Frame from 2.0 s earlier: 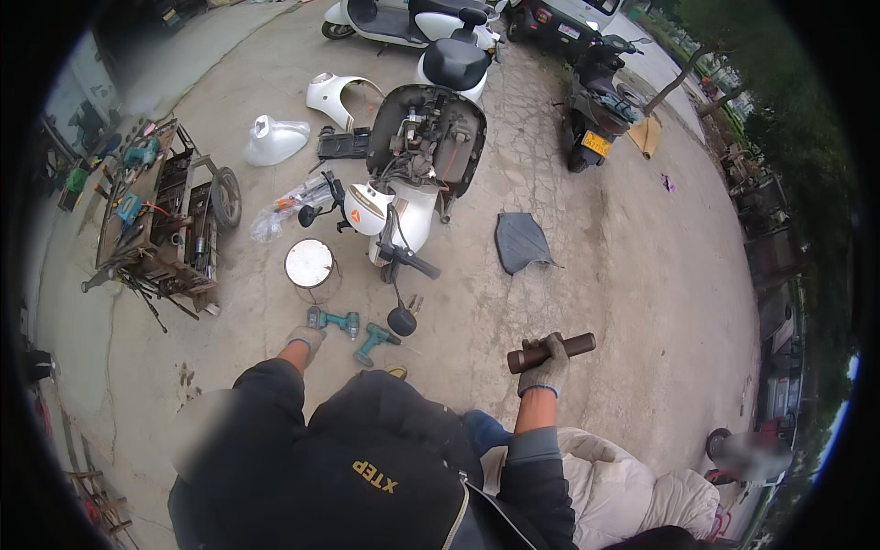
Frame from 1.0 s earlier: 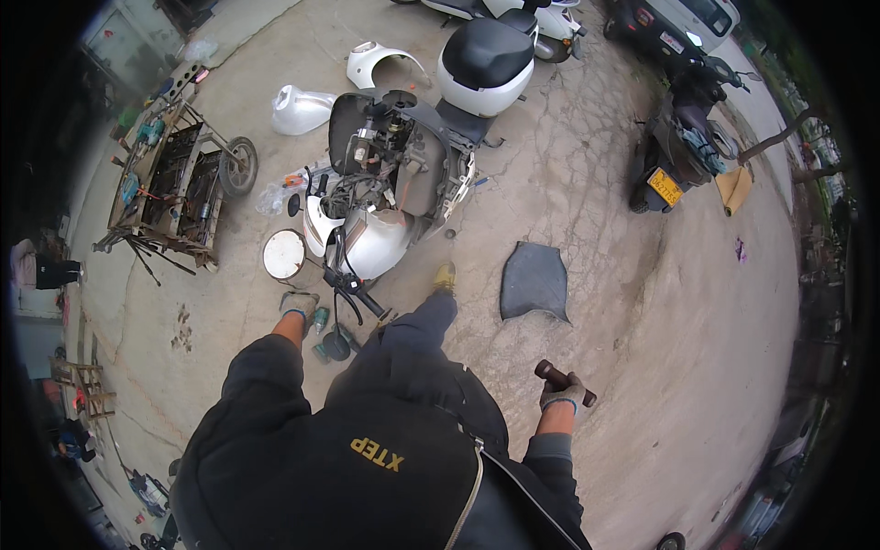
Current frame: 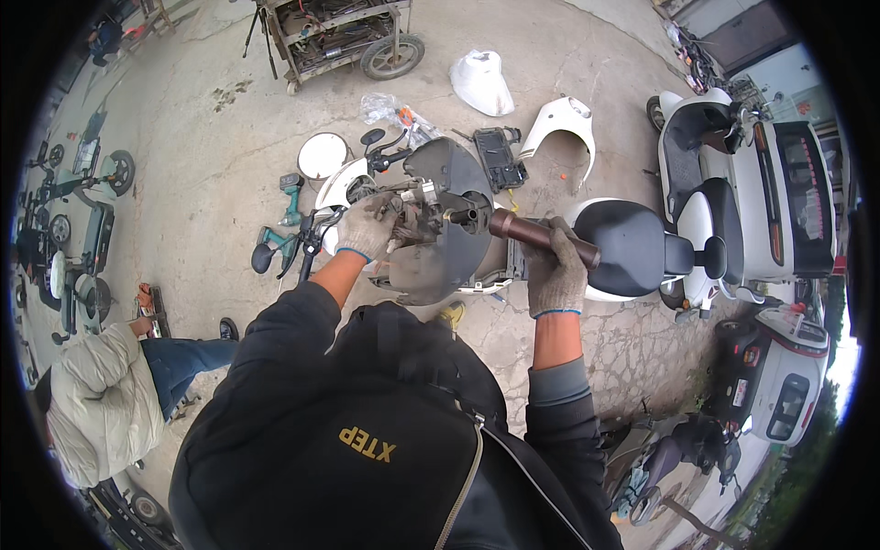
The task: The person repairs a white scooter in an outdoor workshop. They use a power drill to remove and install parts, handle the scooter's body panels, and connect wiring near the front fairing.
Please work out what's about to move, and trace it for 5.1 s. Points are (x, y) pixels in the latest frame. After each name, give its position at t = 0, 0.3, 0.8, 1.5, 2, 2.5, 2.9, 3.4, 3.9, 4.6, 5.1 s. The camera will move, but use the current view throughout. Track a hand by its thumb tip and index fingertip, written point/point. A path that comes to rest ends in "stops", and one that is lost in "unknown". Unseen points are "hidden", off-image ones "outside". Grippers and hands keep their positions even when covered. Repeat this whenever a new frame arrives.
dark brown long socket: (543, 236) (497, 212) (489, 217) (494, 222) (517, 224) (492, 225) (488, 220) (570, 184) (314, 99) (191, 134) (207, 69)
left hand: (393, 216)/(389, 199) (290, 354)/(281, 358) (310, 332)/(306, 333) (316, 340)/(318, 345) (317, 305)/(319, 305) (321, 308)/(323, 310) (322, 343)/(321, 342) (322, 424)/(329, 425) (230, 355)/(232, 351) (140, 241)/(144, 242) (157, 306)/(161, 308)
right hand: (558, 233)/(553, 218) (502, 206)/(507, 193) (505, 218)/(519, 216) (518, 225)/(523, 209) (542, 228)/(547, 208) (520, 212)/(525, 215) (505, 215)/(509, 195) (606, 167)/(599, 160) (323, 115)/(307, 78) (185, 140)/(190, 141) (203, 71)/(205, 74)

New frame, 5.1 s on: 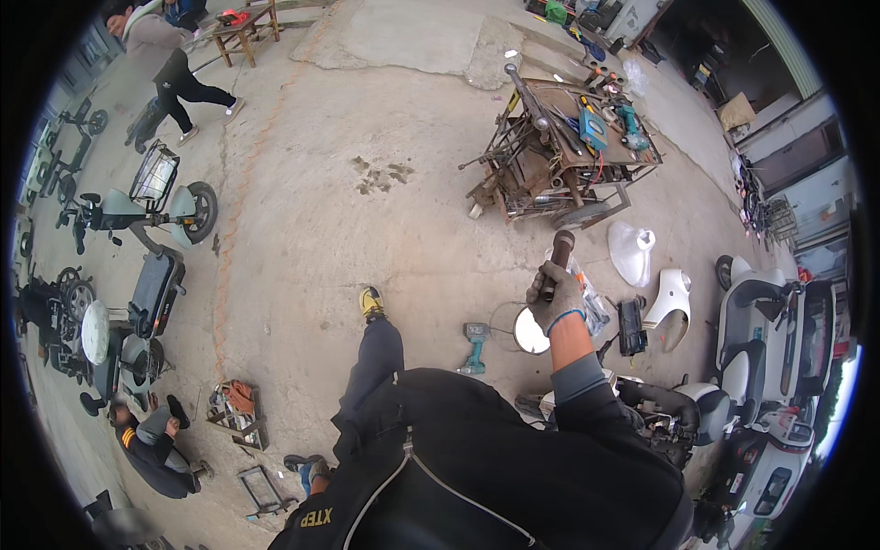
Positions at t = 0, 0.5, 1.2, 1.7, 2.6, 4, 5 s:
dark brown long socket: (555, 265) (573, 171) (563, 114) (564, 112) hidden (553, 104) (553, 104)
grey steel long socket: hidden hidden hidden hidden hidden (512, 73) (589, 145)
left hand: (313, 451)/(319, 454) (248, 177)/(248, 178) (292, 133)/(288, 140) (478, 65)/(473, 70) (511, 178)/(501, 184) (504, 67)/(501, 70) (577, 136)/(601, 144)
right hand: (546, 263)/(546, 267) (558, 171)/(560, 182) (553, 116)/(568, 129) (553, 106)/(578, 118) (563, 99)/(583, 119) (555, 97)/(574, 113) (610, 150)/(605, 158)

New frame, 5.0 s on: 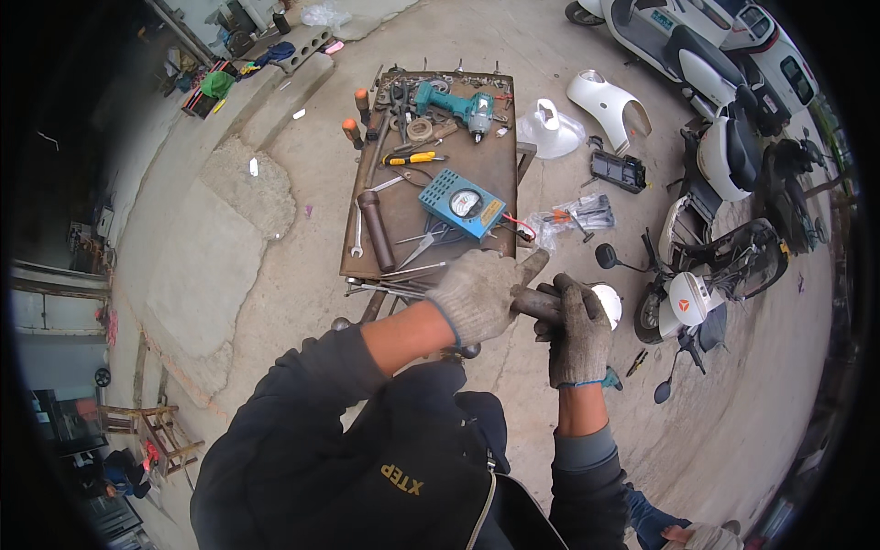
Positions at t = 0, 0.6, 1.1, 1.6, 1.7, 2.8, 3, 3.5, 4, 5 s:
grey steel long socket: (533, 302) (474, 161) (470, 156) (483, 152) (483, 152) (462, 164) (462, 159) (451, 152) (477, 166) (489, 158)
left hand: (510, 309)/(529, 263) (462, 169)/(467, 146) (471, 164)/(467, 132) (470, 173)/(477, 135) (470, 174)/(476, 137) (455, 165)/(441, 152) (456, 168)/(445, 153) (448, 158)/(431, 144) (469, 165)/(464, 137) (474, 154)/(469, 129)
right hand: (567, 286)/(556, 277) (590, 259)/(583, 263) (548, 274)/(543, 278) (506, 277)/(501, 280) (504, 279)/(500, 282) (504, 295)/(500, 297) (503, 296)/(500, 298) (506, 293)/(502, 295) (442, 219)/(436, 219) (374, 275)/(371, 276)

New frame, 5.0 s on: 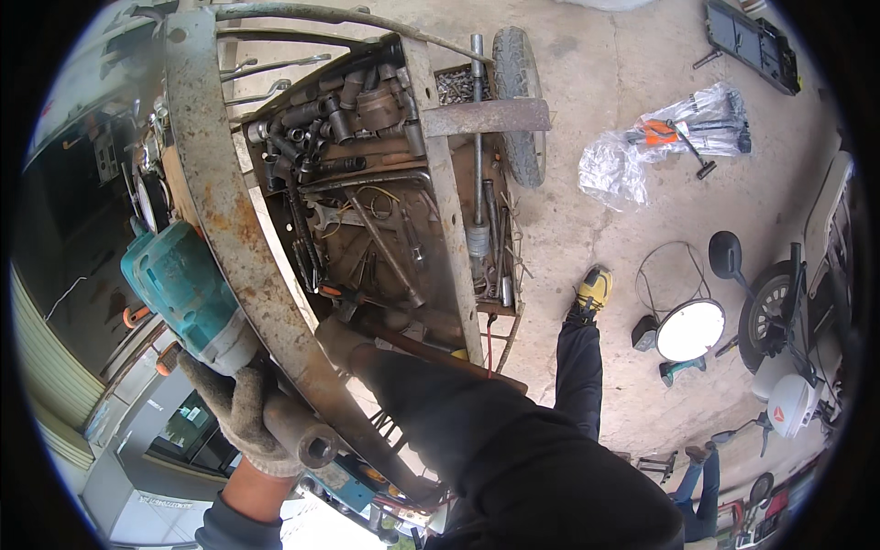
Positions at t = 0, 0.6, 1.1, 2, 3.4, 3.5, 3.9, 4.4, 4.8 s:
grey steel long socket: (300, 430) (295, 370) (306, 279) (571, 457) (652, 470) (647, 474) (715, 475) (730, 493) (746, 495)
rusty long socket: hidden hidden (611, 465) (585, 548) hidden hidden hidden hidden hidden
left hand: (279, 393)/(231, 341) (298, 359)/(242, 321) (302, 305)/(251, 262) (595, 459)/(587, 449) (659, 465)/(659, 467) (654, 467)/(654, 467) (721, 473)/(719, 468) (728, 485)/(739, 483) (742, 491)/(751, 492)
right hand: (340, 359)/(341, 350) (352, 335)/(351, 321) (584, 528)/(634, 497) outside unknown

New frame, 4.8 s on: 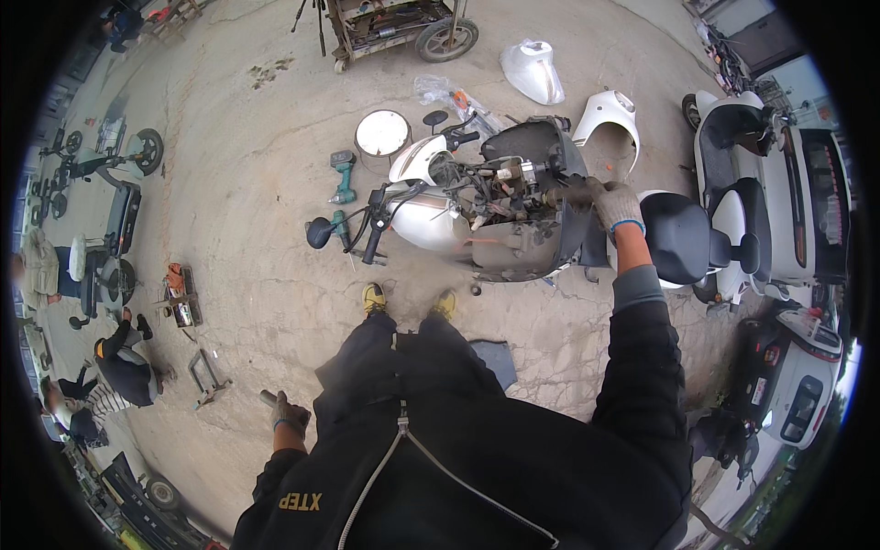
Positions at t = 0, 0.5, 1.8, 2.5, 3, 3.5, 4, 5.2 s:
grey steel long socket: (279, 406) (268, 381) (220, 372) (243, 362) (218, 318) (167, 284) (205, 279) (395, 211)
teal cordless impact wrench: (342, 177) (342, 177) (342, 177) (406, 186) (284, 225) (208, 284) (256, 312) (624, 311)
left hand: (278, 390)/(288, 408) (281, 378)/(277, 380) (222, 359)/(228, 379) (249, 353)/(246, 370) (218, 309)/(225, 316) (163, 278)/(172, 277) (203, 270)/(215, 268) (399, 212)/(415, 202)
right hand: (589, 177)/(599, 195) (628, 230)/(613, 240) (350, 182)/(361, 186) (395, 183)/(404, 185) (280, 219)/(276, 225) (205, 287)/(210, 300) (252, 297)/(247, 296) (617, 286)/(625, 284)

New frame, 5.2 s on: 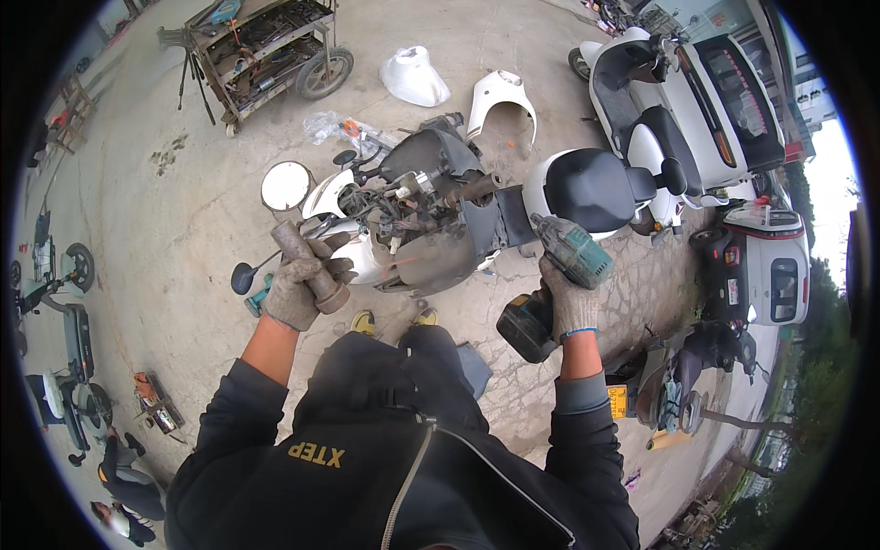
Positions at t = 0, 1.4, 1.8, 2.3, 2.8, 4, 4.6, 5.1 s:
grey steel long socket: (308, 267) (449, 207) (443, 204) (444, 205) (443, 203) (440, 226) (417, 254) (411, 255)
teal cordless impact wrench: (555, 282) (535, 169) (530, 162) (535, 160) (537, 167) (551, 178) (592, 187) (612, 178)
left hand: (312, 267)/(324, 252) (465, 215)/(446, 219) (457, 212)/(437, 214) (458, 212)/(434, 212) (457, 214)/(439, 213) (465, 224)/(438, 228) (442, 239)/(418, 241) (440, 240)/(413, 250)
right hand: (541, 261)/(549, 255) (519, 179)/(519, 179) (511, 174)/(506, 171) (511, 174)/(518, 173) (513, 172)/(516, 178) (539, 189)/(531, 185) (577, 187)/(577, 188) (609, 191)/(611, 171)

